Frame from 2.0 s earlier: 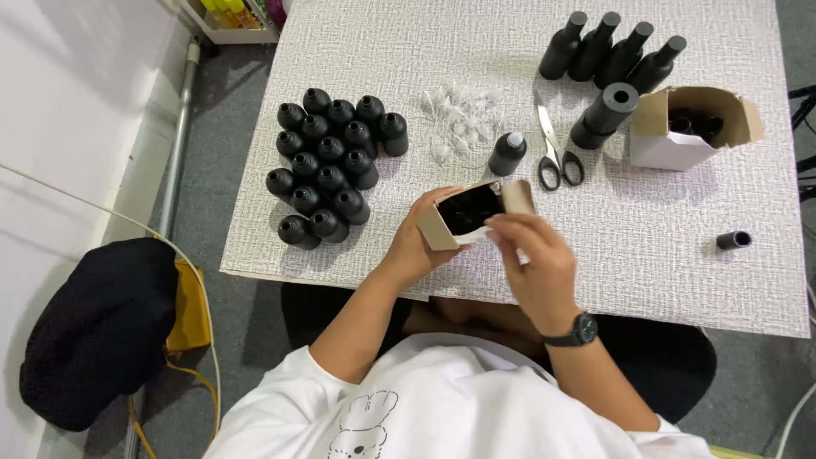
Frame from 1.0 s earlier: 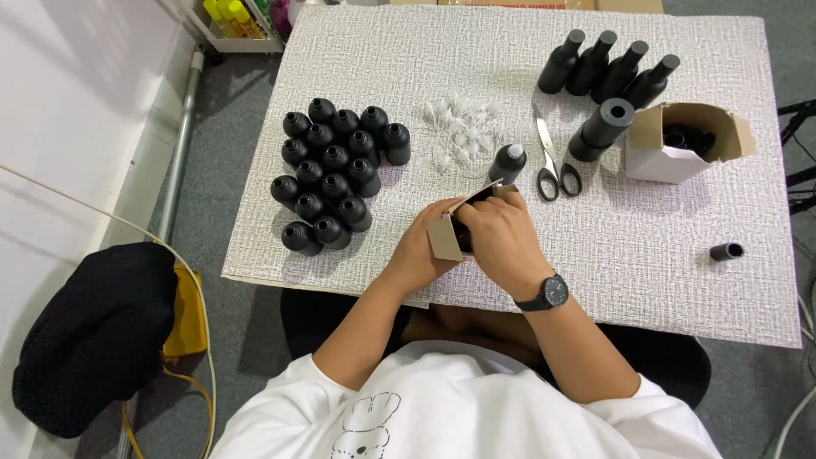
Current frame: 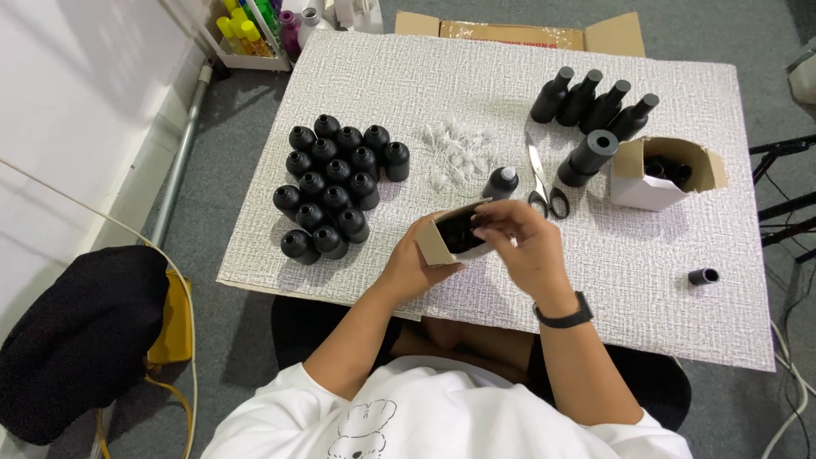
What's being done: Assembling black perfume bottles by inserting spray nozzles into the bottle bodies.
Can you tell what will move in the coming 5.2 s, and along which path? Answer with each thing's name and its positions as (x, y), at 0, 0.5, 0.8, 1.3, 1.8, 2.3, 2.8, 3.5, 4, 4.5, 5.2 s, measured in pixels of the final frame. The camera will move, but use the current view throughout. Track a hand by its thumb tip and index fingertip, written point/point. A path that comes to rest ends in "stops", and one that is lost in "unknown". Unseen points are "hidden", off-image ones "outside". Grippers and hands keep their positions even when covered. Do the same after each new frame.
small white cardboard box: (456, 235) (442, 219) (433, 213) (431, 210) (483, 264) (658, 239) (663, 225) stops
black bottle collar: (479, 224) (517, 213) (506, 217) (513, 222) (518, 228) (518, 228) (518, 228) (515, 228) (521, 227) (510, 115) (512, 125)
black bottle with spray nozzle: (501, 184) (501, 184) (501, 184) (501, 184) (501, 184) (501, 184) (501, 184) (501, 184) (507, 181) (458, 151) (470, 151)
left hand: (466, 267)/(449, 215) (457, 250)/(427, 209) (452, 242)/(420, 207) (452, 244)/(424, 211) (476, 300)/(473, 238) (467, 271)/(463, 224) (461, 261)/(459, 224) (491, 193)/(476, 164) (529, 199)/(509, 168) (477, 157)/(462, 127) (482, 151)/(474, 136)
right hand: (482, 234)/(479, 208) (509, 225)/(516, 202) (503, 228)/(504, 212) (504, 232)/(518, 216) (485, 301)/(496, 229) (652, 274)/(696, 220) (661, 262)/(709, 206) (520, 238)/(521, 226) (517, 228)/(526, 232) (507, 117)/(516, 121) (509, 133)/(516, 120)

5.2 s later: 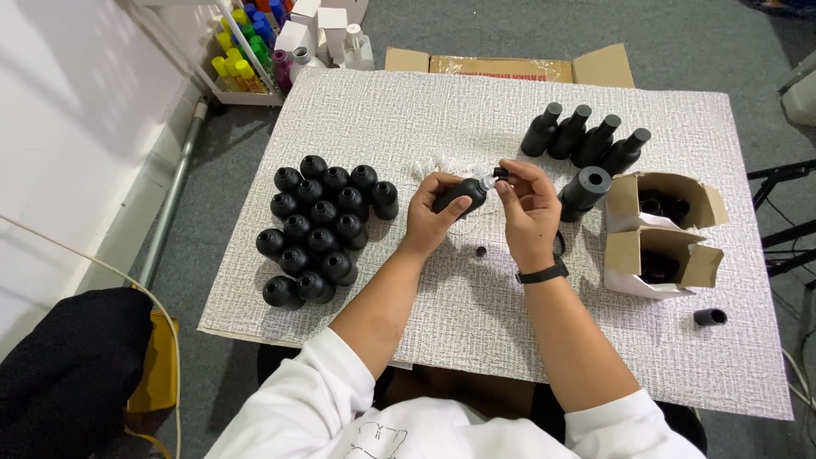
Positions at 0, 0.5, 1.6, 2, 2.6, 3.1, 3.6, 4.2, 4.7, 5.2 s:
black bottle collar: (501, 173) (504, 178) (493, 190) (498, 188) (503, 189) (497, 197) (493, 198) (497, 196) (492, 190) (490, 187)
left hand: (472, 198)/(464, 183) (463, 194)/(459, 187) (464, 194)/(462, 200) (464, 189)/(461, 196) (466, 192)/(462, 196) (472, 196)/(464, 198) (470, 195)/(464, 203) (472, 196)/(466, 199) (467, 191)/(462, 197) (463, 189)/(461, 193)
right hand: (498, 182)/(504, 169) (506, 184)/(508, 166) (486, 193)/(486, 183) (488, 189)/(490, 176) (503, 191)/(505, 178) (501, 198)/(499, 186) (498, 198)/(491, 187) (494, 203)/(492, 184) (567, 159)/(584, 138) (573, 183)/(570, 162)

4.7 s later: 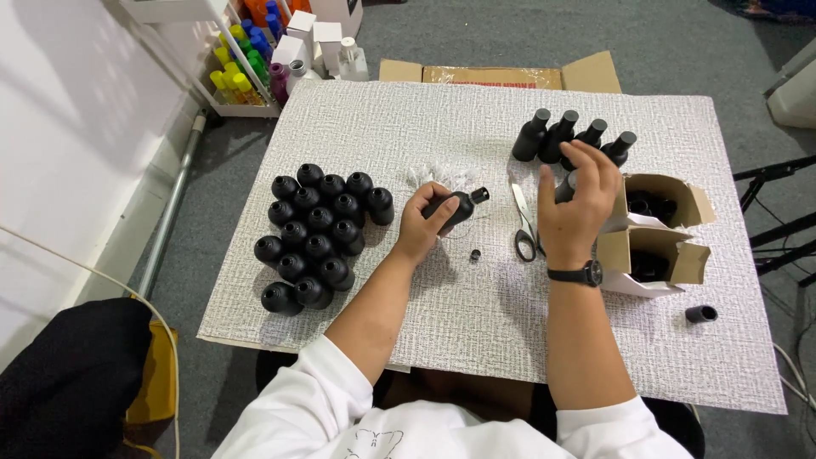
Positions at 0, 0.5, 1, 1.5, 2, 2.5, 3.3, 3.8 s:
black cylindrical pressing tool: (567, 191) (565, 192) (548, 178) (528, 186) (524, 186) (518, 190) stops
left hand: (455, 196)/(451, 202) (451, 194)/(449, 199) (456, 198)/(451, 200) (463, 203)/(454, 200) (466, 207)/(452, 202) (471, 210)/(459, 205) (459, 222)/(456, 208) (457, 217)/(455, 205)
right hand: (549, 162)/(564, 142) (558, 187)/(554, 166) (572, 166)/(578, 153) (553, 171)/(554, 159) (545, 171)/(548, 159) (527, 177)/(551, 143) (514, 193)/(537, 157) (506, 189)/(529, 157)

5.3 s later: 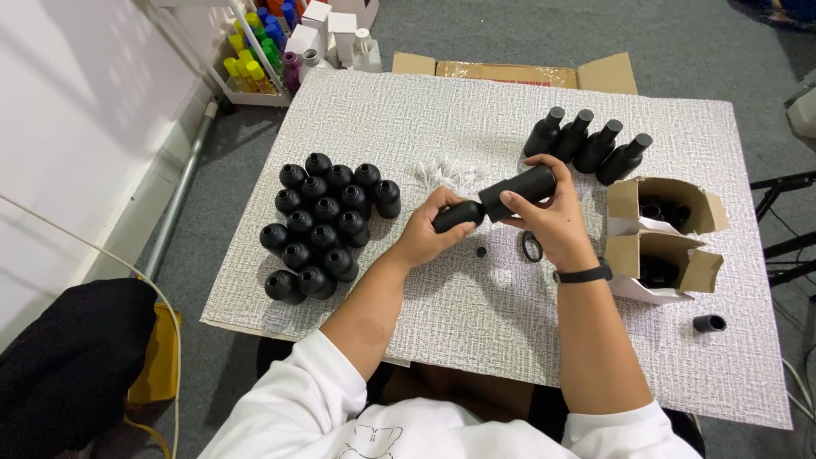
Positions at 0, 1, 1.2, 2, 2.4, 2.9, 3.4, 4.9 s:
black bottle with spray nozzle: (459, 217) (453, 201) (458, 197) (455, 196) (462, 211) (462, 218) (461, 216) (461, 211)
left hand: (474, 227)/(463, 209) (470, 217)/(461, 186) (476, 214)/(466, 179) (465, 207)/(463, 176) (476, 224)/(472, 203) (471, 219)/(474, 215) (472, 216)/(473, 211) (475, 212)/(469, 208)
right hand: (505, 190)/(529, 160) (510, 182)/(535, 153) (520, 182)/(549, 149) (527, 180)/(553, 141) (526, 171)/(548, 157) (524, 171)/(542, 159) stops

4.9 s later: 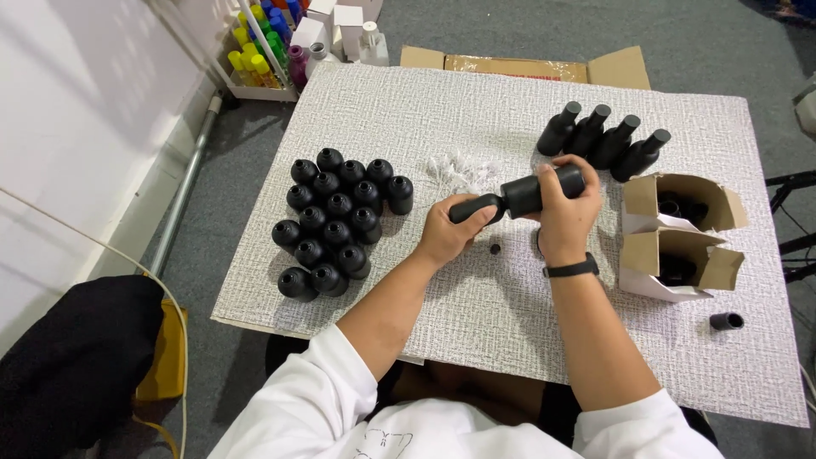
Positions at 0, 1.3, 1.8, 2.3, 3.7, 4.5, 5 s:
black bottle with spray nozzle: (477, 210) (482, 203) (479, 213) (480, 215) (486, 246) (489, 240) (489, 239)
black cylindrical pressing tool: (543, 190) (559, 189) (546, 193) (543, 186) (545, 214) stops
left hand: (491, 212)/(484, 207) (489, 203)/(489, 182) (496, 225)/(486, 204) (496, 222)/(490, 210) (497, 239)/(498, 244) (507, 247)/(501, 232) (506, 245)/(498, 231)
right hand: (543, 165)/(557, 159) (572, 162)/(583, 162) (545, 168)/(561, 158) (542, 163)/(561, 147) (565, 177)/(566, 179) (548, 180)/(559, 180) (552, 179)/(562, 183)

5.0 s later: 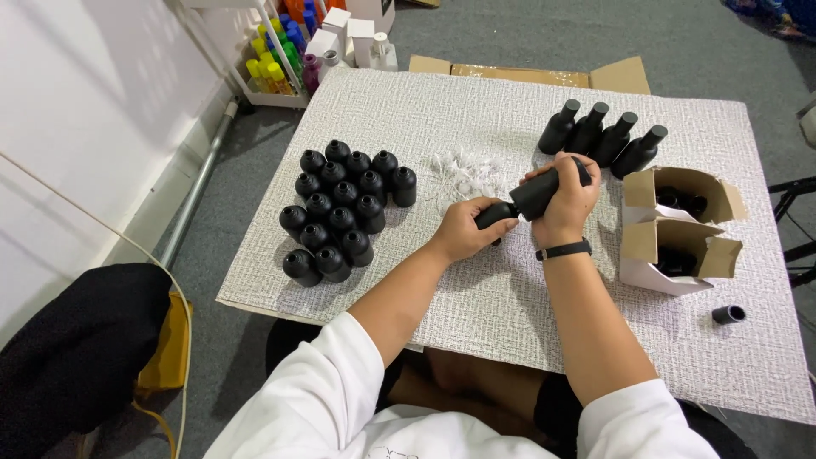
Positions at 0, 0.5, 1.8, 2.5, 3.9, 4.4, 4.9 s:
black cylindrical pressing tool: (549, 189) (551, 188) (553, 187) (555, 190) (551, 188) (553, 189) (566, 192)
left hand: (513, 221)/(505, 210) (514, 221)/(505, 210) (520, 226)/(511, 207) (522, 226)/(513, 210) (523, 228)/(512, 211) (523, 229)/(514, 210) (525, 226)/(517, 192)
right hand: (559, 154)/(569, 159) (562, 154)/(571, 160) (559, 153)/(571, 156) (571, 157)/(581, 157) (559, 155)/(571, 157) (563, 153)/(574, 155) (588, 160)/(594, 162)

